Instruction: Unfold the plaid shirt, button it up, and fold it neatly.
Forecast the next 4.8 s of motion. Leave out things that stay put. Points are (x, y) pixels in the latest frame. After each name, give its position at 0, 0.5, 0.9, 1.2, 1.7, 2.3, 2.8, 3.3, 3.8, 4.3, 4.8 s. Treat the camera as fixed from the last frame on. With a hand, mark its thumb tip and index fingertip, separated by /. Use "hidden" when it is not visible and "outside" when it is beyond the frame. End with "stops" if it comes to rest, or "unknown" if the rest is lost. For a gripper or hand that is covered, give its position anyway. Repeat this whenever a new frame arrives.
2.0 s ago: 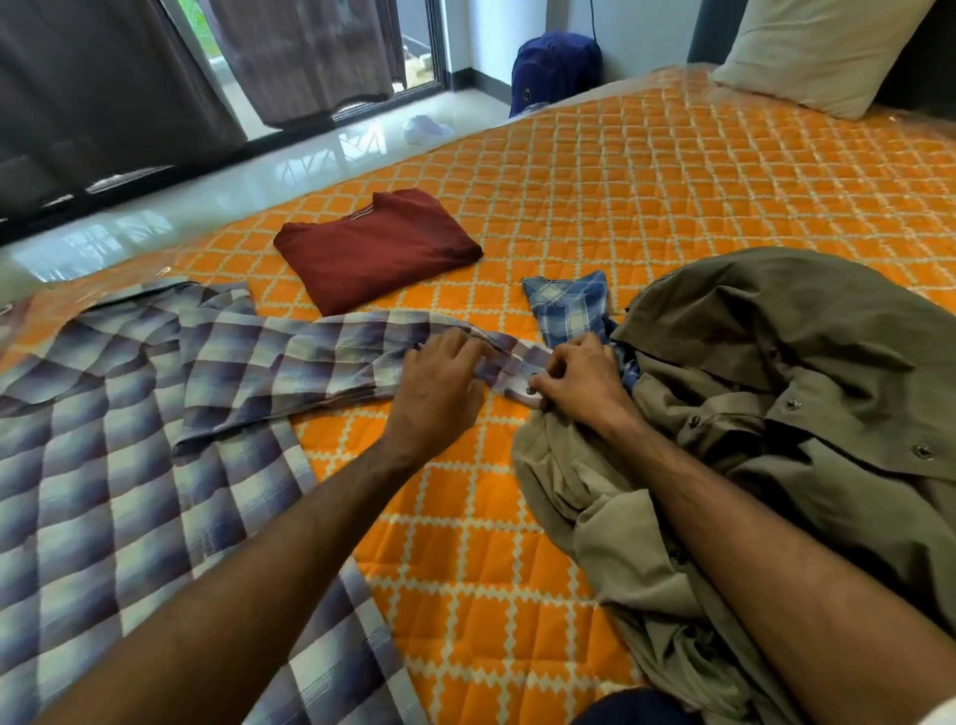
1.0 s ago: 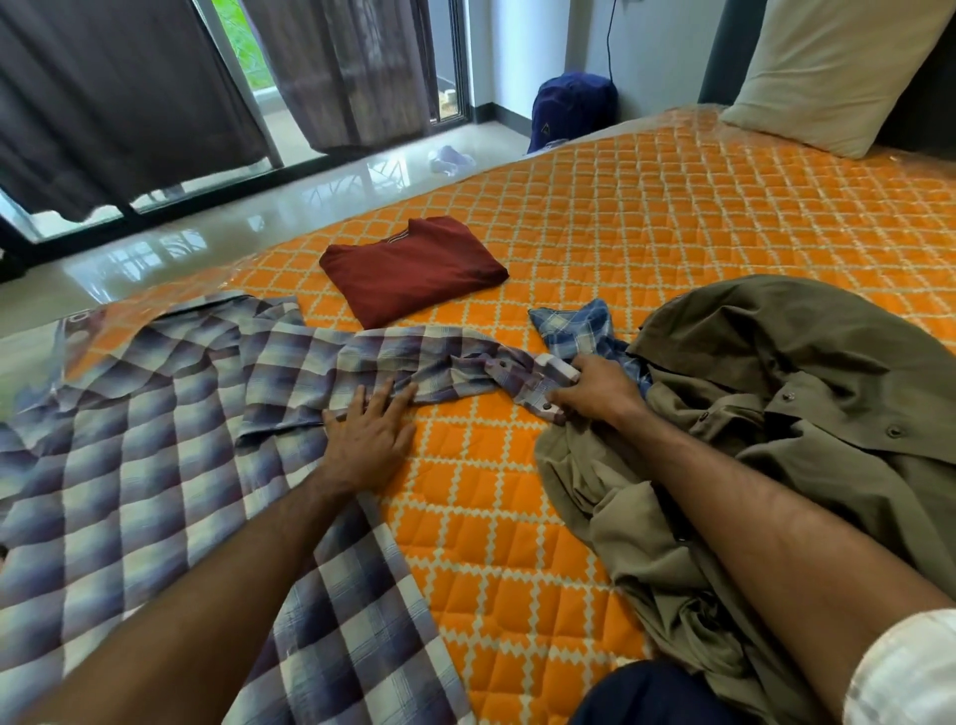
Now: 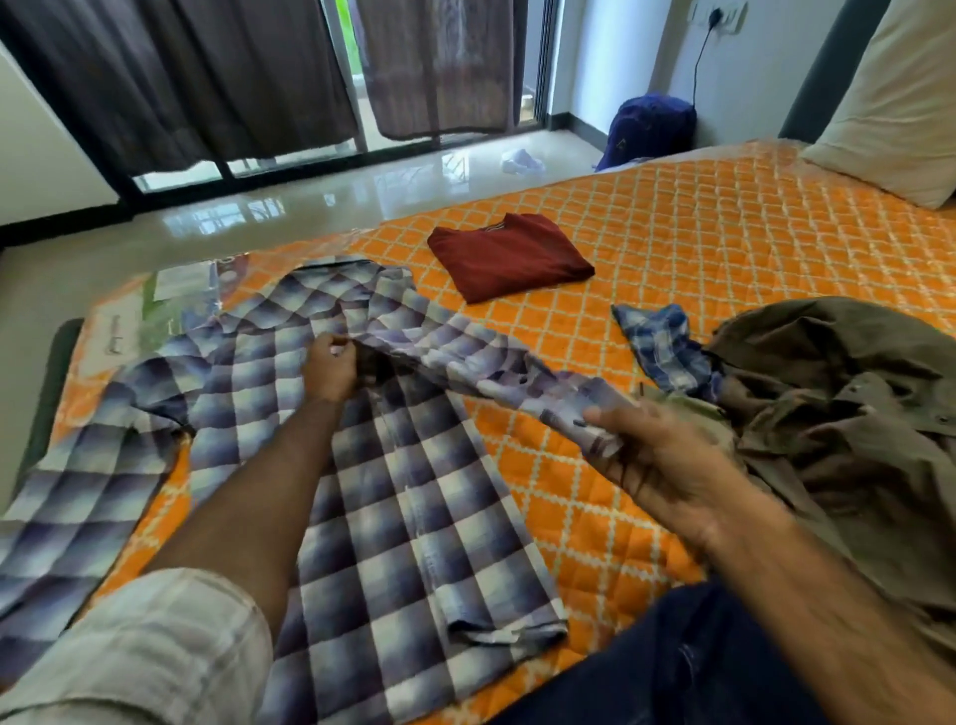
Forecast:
purple and white plaid shirt: (358, 456) (348, 476) (345, 488) (355, 502) (357, 485) (338, 477) (340, 463) (348, 476) (343, 496) (328, 464) (302, 486)
left hand: (354, 344)/(352, 349) (352, 374)/(351, 357) (350, 360)/(330, 346) (440, 411)/(435, 375) (421, 398)/(403, 364) (365, 368)/(368, 330) (394, 351)/(398, 330) (380, 394)/(349, 368) (383, 424)/(361, 398) (241, 492)/(215, 474) (192, 431)/(185, 416)
right hand: (588, 419)/(590, 408) (501, 627)/(500, 569) (471, 467)/(487, 441) (471, 430)/(479, 399) (437, 543)/(441, 472) (376, 330)/(375, 302) (437, 314)/(445, 309) (457, 448)/(463, 434) (493, 510)/(494, 462) (267, 615)/(273, 547) (146, 690)/(185, 602)

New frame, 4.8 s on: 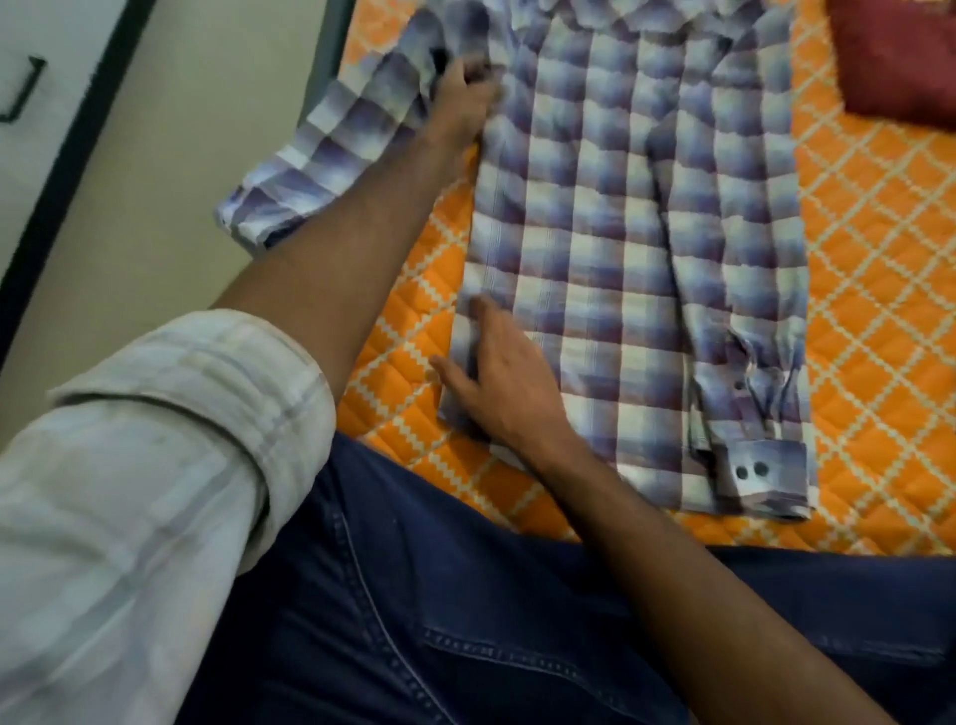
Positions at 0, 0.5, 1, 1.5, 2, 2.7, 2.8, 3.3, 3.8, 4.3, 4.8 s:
purple and white plaid shirt: (605, 239) (609, 237) (623, 232) (683, 240) (682, 249) (712, 242) (718, 245) (674, 186) (698, 187) (715, 241) (714, 243)
left hand: (499, 115)/(491, 93) (499, 113)/(499, 74) (534, 95)/(531, 34) (684, 114)/(660, 36) (693, 146)/(665, 84) (637, 362)/(631, 282) (630, 387)/(627, 305) (501, 87)/(494, 31) (620, 62)/(595, 68) (662, 60)/(680, 67) (645, 266)/(629, 287)
right hand: (434, 349)/(469, 292) (450, 323)/(484, 267) (484, 314)/(502, 264) (623, 351)/(654, 282) (624, 396)/(648, 324) (612, 487)/(576, 460) (634, 441)/(605, 437) (613, 182)/(608, 164) (607, 94)/(561, 142) (737, 188)/(683, 214) (689, 295)/(662, 298)

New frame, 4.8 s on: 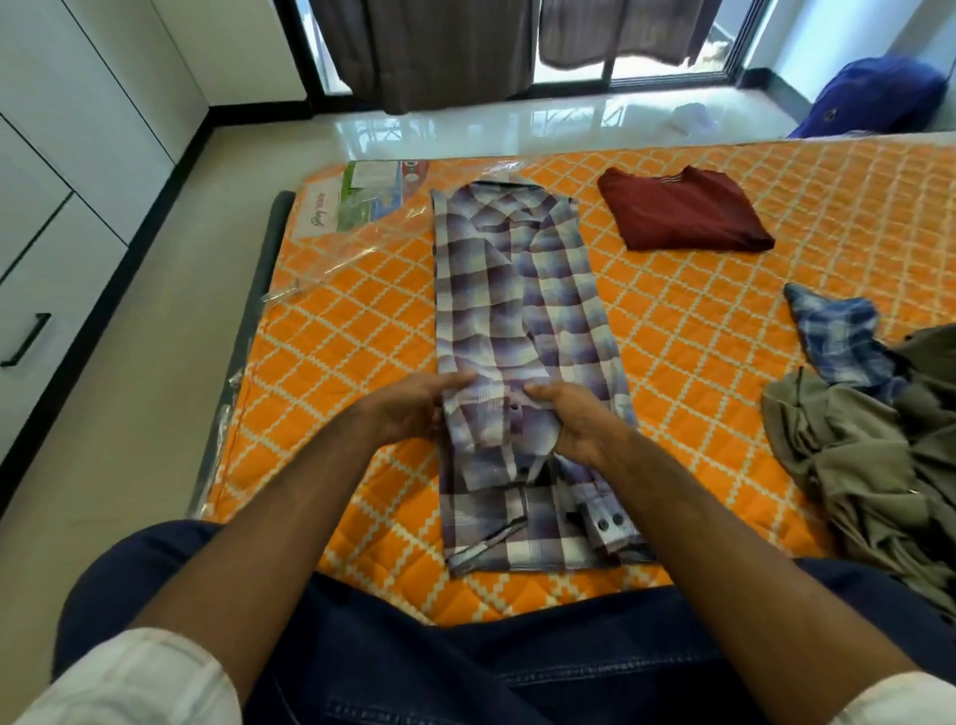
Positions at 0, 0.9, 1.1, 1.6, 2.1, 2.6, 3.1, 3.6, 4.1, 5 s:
purple and white plaid shirt: (526, 356) (522, 357) (520, 339) (523, 323) (524, 328) (526, 331) (527, 330) (515, 329) (515, 324) (507, 331)
left hand: (479, 380)/(479, 396) (450, 328)/(437, 324) (448, 273)/(430, 254) (444, 210)/(450, 202) (448, 193)/(436, 190) (435, 194)/(434, 197) (432, 200)/(432, 198) (430, 200)/(428, 196) (433, 203)/(429, 199) (445, 353)/(441, 373)
right hand: (522, 394)/(511, 399) (527, 348)/(537, 351) (506, 270)/(517, 258) (471, 232)/(475, 206) (450, 218)/(446, 222) (438, 202)/(441, 212) (438, 214)/(439, 219) (434, 247)/(440, 253) (455, 263)/(454, 271) (457, 350)/(451, 368)

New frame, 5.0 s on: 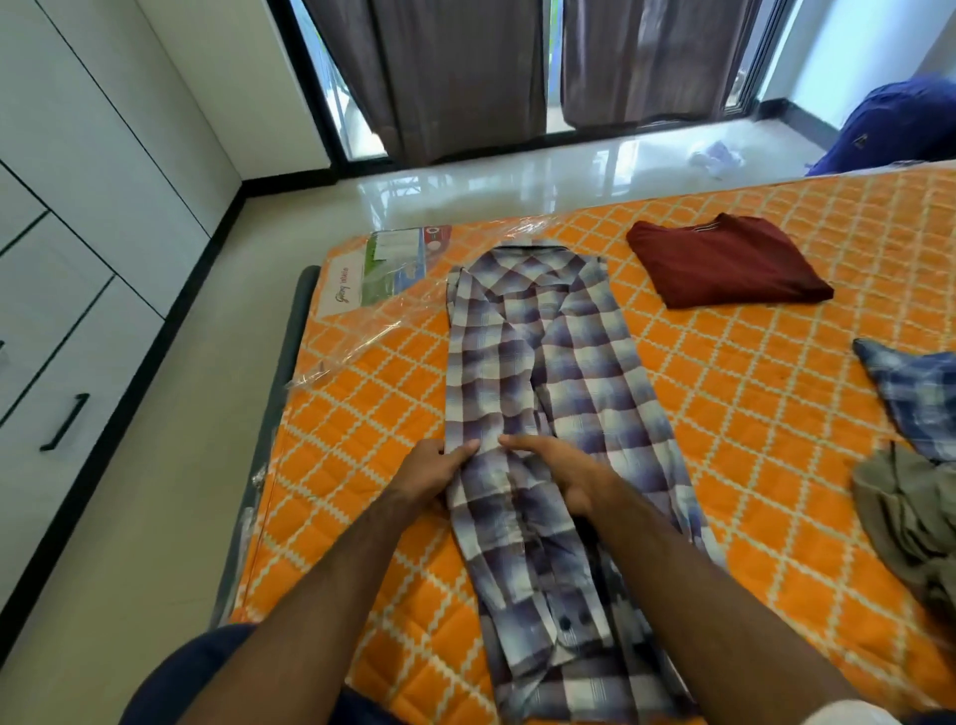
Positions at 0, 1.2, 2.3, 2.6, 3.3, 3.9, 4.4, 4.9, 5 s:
purple and white plaid shirt: (545, 419) (561, 452) (543, 426) (544, 422) (551, 426) (570, 436) (582, 457) (576, 456) (574, 458)
left hand: (478, 443)/(475, 467) (496, 544)/(454, 500) (502, 348)/(491, 314) (503, 317)/(490, 283) (522, 301)/(517, 269) (585, 484)/(563, 430) outside/(584, 610) (546, 643)/(548, 608) (556, 638)/(554, 624)
right hand: (493, 447)/(485, 462) (552, 603)/(577, 586) (516, 358)/(526, 321) (533, 312)/(553, 289) (536, 290)/(545, 262) (611, 550)/(606, 479) outside/(647, 604) (662, 654)/(639, 585) (662, 644)/(640, 584)

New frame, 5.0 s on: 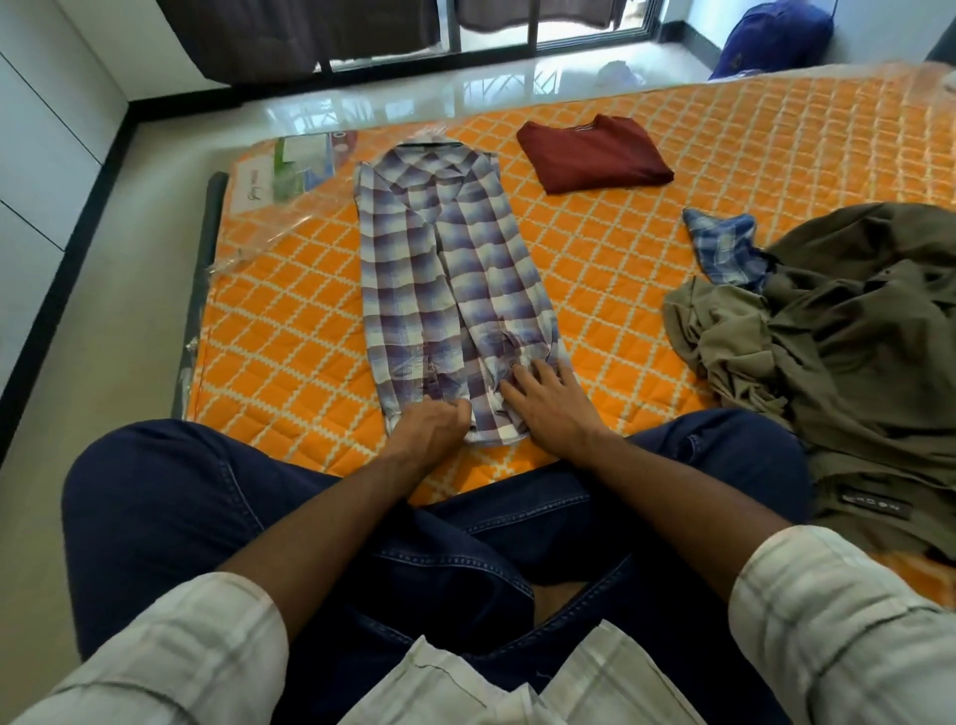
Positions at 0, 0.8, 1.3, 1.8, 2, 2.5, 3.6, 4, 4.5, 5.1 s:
purple and white plaid shirt: (453, 287) (449, 283) (451, 286) (449, 279) (453, 282) (445, 266) (447, 300) (455, 274) (455, 281) (455, 272)
left hand: (445, 416)/(445, 412) (434, 432)/(436, 430) (424, 346)/(411, 353) (410, 282)/(409, 286) (413, 299)/(404, 299) (445, 385)/(448, 325) (376, 325)/(389, 333) (384, 228)/(382, 222) (396, 237)/(377, 229) (394, 258)/(398, 253)
right hand: (521, 412)/(507, 378) (547, 406)/(515, 405) (531, 326)/(515, 323) (499, 285)/(495, 274) (502, 297)/(501, 281) (497, 377)/(480, 313) (530, 318)/(510, 323) (512, 219)/(502, 217) (476, 237)/(485, 215) (431, 281)/(451, 256)

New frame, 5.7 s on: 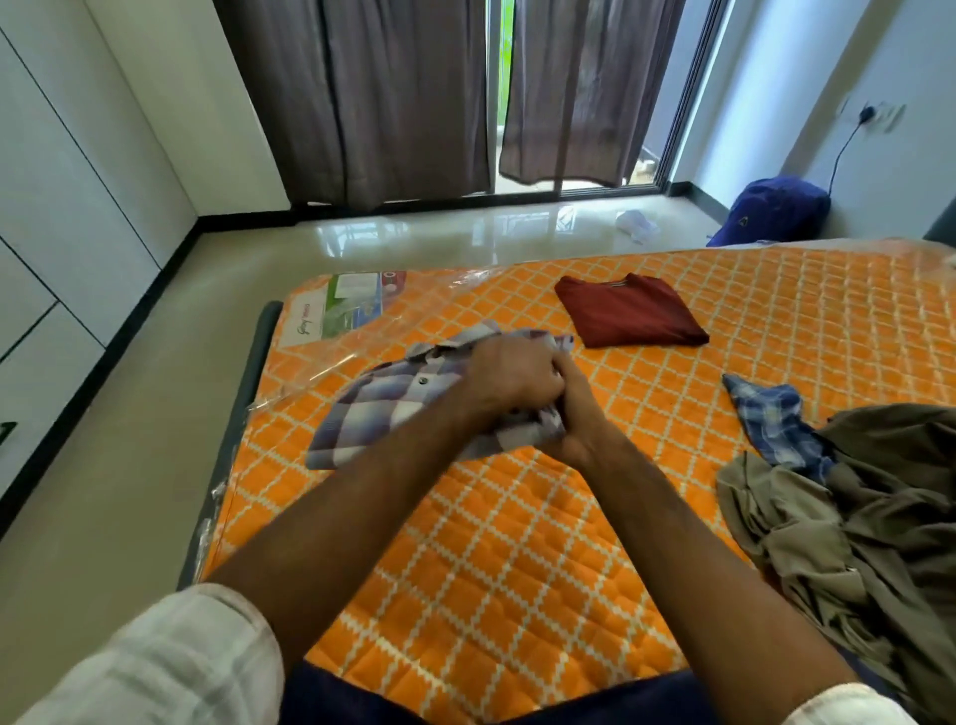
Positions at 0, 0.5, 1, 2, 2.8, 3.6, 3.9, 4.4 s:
purple and white plaid shirt: (433, 396) (490, 485) (493, 488) (500, 485) (496, 492) (512, 308) (507, 311) (500, 318)
left hand: (553, 379)/(544, 384) (427, 460)/(386, 441) (410, 444)/(407, 454) (412, 470)/(409, 478) (443, 460)/(395, 448) (463, 284)/(457, 277) (464, 296)/(445, 270) (493, 329)/(478, 308)
right hand: (545, 356)/(507, 374) (558, 458)/(557, 473) (544, 447)/(567, 427) (398, 547)/(412, 544) (582, 453)/(593, 458) (563, 276)/(558, 273) (550, 284)/(561, 276) (514, 331)/(523, 306)

